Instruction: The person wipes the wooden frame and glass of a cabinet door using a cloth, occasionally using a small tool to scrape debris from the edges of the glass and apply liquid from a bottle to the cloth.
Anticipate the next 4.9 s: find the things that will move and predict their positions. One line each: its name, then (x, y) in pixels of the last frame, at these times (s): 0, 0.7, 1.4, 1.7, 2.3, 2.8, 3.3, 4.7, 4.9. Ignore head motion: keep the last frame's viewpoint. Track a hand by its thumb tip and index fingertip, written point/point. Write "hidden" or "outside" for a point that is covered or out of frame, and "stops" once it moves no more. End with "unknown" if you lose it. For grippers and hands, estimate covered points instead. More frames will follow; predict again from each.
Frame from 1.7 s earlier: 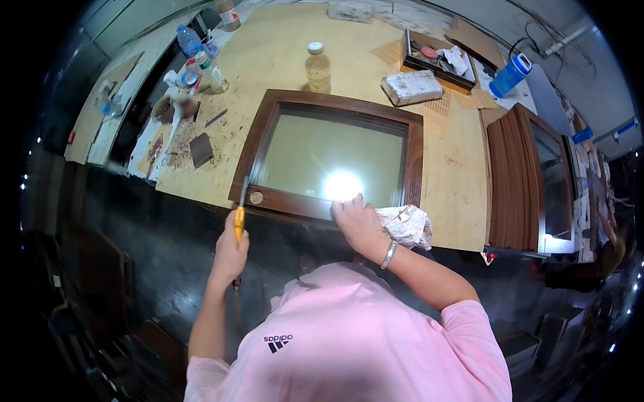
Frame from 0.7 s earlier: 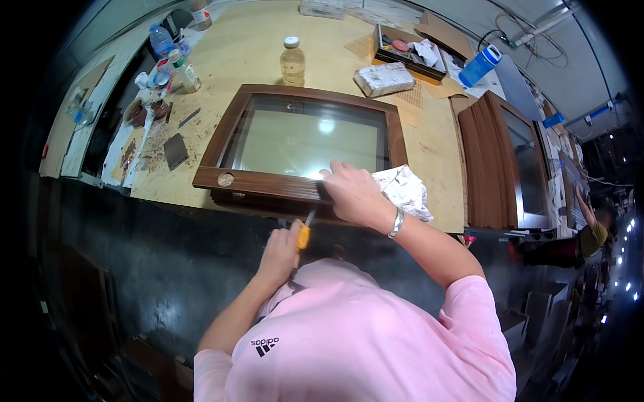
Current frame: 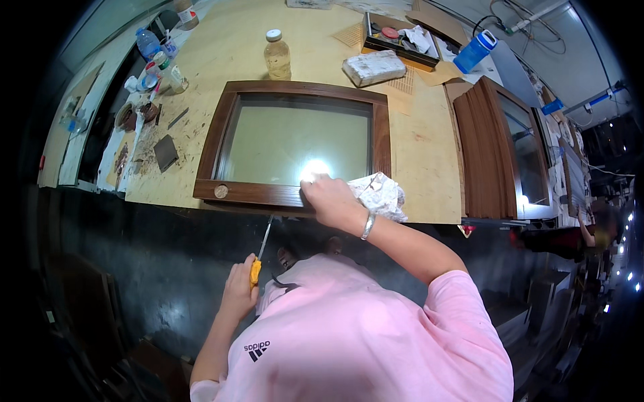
yellow air blow gun: (256, 270) (208, 239) (163, 130) (169, 124) (158, 131) stops
thin metal scraper blade: (178, 118) (178, 118) (178, 118) (178, 118) (182, 113) (222, 102) (217, 110) (210, 189) (226, 186)
left hand: (251, 285)/(249, 255) (209, 252)/(200, 227) (166, 138)/(159, 126) (174, 128)/(169, 119) (182, 122)/(180, 121) (225, 111)/(227, 105) (220, 117)/(222, 114) (215, 204)/(217, 199) (228, 202)/(230, 196)
right hand: (321, 202)/(312, 191) (321, 209)/(312, 196) (321, 196)/(331, 192) (323, 195)/(332, 193) (325, 194)/(331, 193) (325, 196)/(331, 195) (326, 196)/(330, 194) stops

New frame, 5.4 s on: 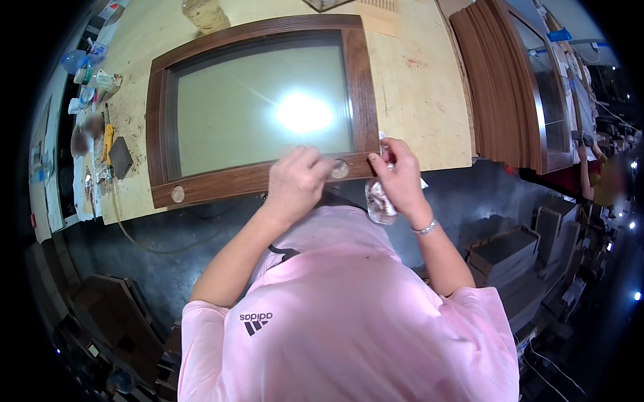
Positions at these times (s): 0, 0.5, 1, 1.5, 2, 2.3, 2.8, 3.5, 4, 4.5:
thin metal scraper blade: (335, 164) (367, 118) (353, 31) (368, 39) (203, 42) (238, 30) (269, 38) (253, 39) (286, 33) (321, 29)
left hand: (322, 169)/(324, 165) (354, 120)/(357, 114) (343, 34)/(344, 29) (354, 38)/(354, 34) (207, 46)/(200, 47) (240, 36)/(237, 34) (263, 45)/(268, 37) (249, 46)/(252, 43) (250, 47)/(252, 44) (316, 38)/(318, 36)
right hand: (376, 157)/(384, 146) (359, 165)/(371, 147) (361, 167)/(371, 150) (362, 169)/(371, 151) (364, 170)/(372, 149) (369, 169)/(375, 147) (369, 169)/(376, 153) (353, 88)/(375, 93) stops

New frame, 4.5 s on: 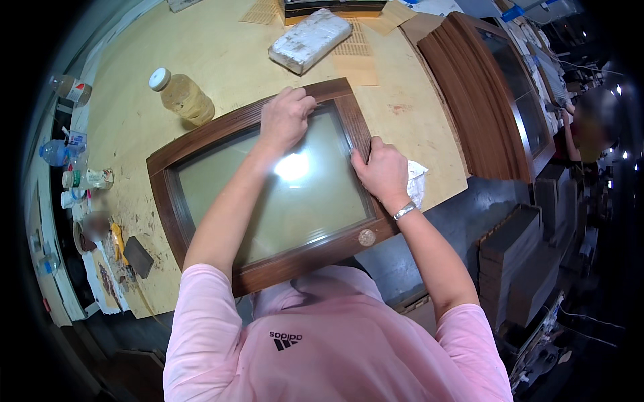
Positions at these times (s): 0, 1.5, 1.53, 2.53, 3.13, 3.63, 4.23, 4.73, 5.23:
wood-framed glass cabinet door: (276, 188) (268, 186) (268, 186) (268, 186) (268, 186) (268, 186) (269, 170) (263, 172) (264, 173)
thin metal scraper blade: (315, 106) (337, 97) (338, 100) (383, 226) (148, 235) (147, 243) stops
stained white cloth: (416, 183) (420, 226) (420, 228) (444, 227) (404, 222) (274, 280) (314, 294) (208, 283) (361, 270)
left hand: (307, 108)/(308, 106) (334, 102)/(333, 97) (333, 103)/(333, 98) (375, 232)/(378, 226) (146, 244)/(141, 236) (259, 275)/(247, 248) (294, 280)/(279, 260) (201, 296)/(190, 293) (326, 267)/(322, 249)
right hand: (356, 152)/(373, 153) (447, 196)/(438, 198) (448, 200)/(439, 202) (448, 211)/(446, 213) (427, 183)/(423, 183) (327, 210)/(318, 188) (368, 167)/(382, 143) (359, 169)/(373, 145) (361, 167)/(372, 145)

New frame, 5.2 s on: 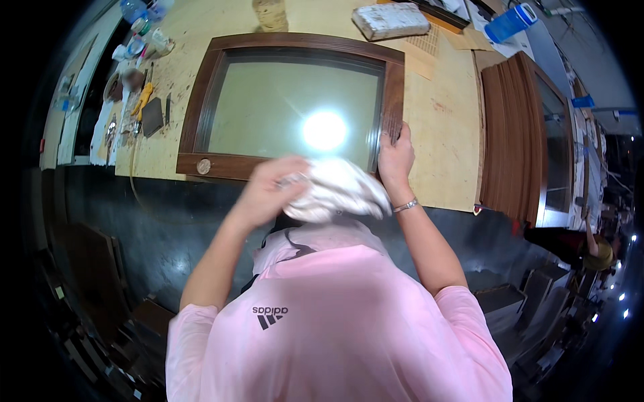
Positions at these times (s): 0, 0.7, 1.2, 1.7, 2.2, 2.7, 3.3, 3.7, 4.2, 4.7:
wood-framed glass cabinet door: (297, 107) (287, 106) stops
stained white cloth: (335, 190) (346, 163) (233, 156) (224, 133) (211, 104) (221, 104) (232, 91) (229, 95) (200, 106) (214, 84)
left hand: (305, 185)/(310, 169) (232, 174)/(236, 164) (215, 164)/(214, 159) (166, 103)/(176, 95) (174, 75)/(177, 59) (209, 80)/(217, 70) (213, 67)/(217, 45) (210, 75)/(219, 51) (200, 87)/(212, 59) (220, 63)/(224, 39)
right hand: (382, 132)/(401, 123) (359, 151)/(350, 140) (238, 128)/(243, 121) (303, 116)/(308, 116) (243, 75)/(247, 83) (277, 13)/(293, 1) (243, 39)/(238, 31) (249, 32)/(244, 29) (253, 9)/outside (274, 40)/(290, 53)

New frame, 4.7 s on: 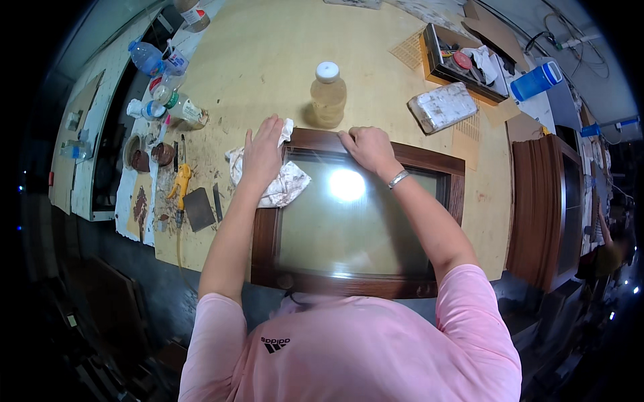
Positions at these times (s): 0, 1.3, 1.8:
stained white cloth: (274, 176) (337, 161) (387, 157)
left hand: (278, 150)/(279, 122) (402, 171)/(408, 146) (444, 181)/(455, 160)
right hand: (341, 133)/(355, 146) (455, 211)/(452, 219) (452, 209)/(446, 216)

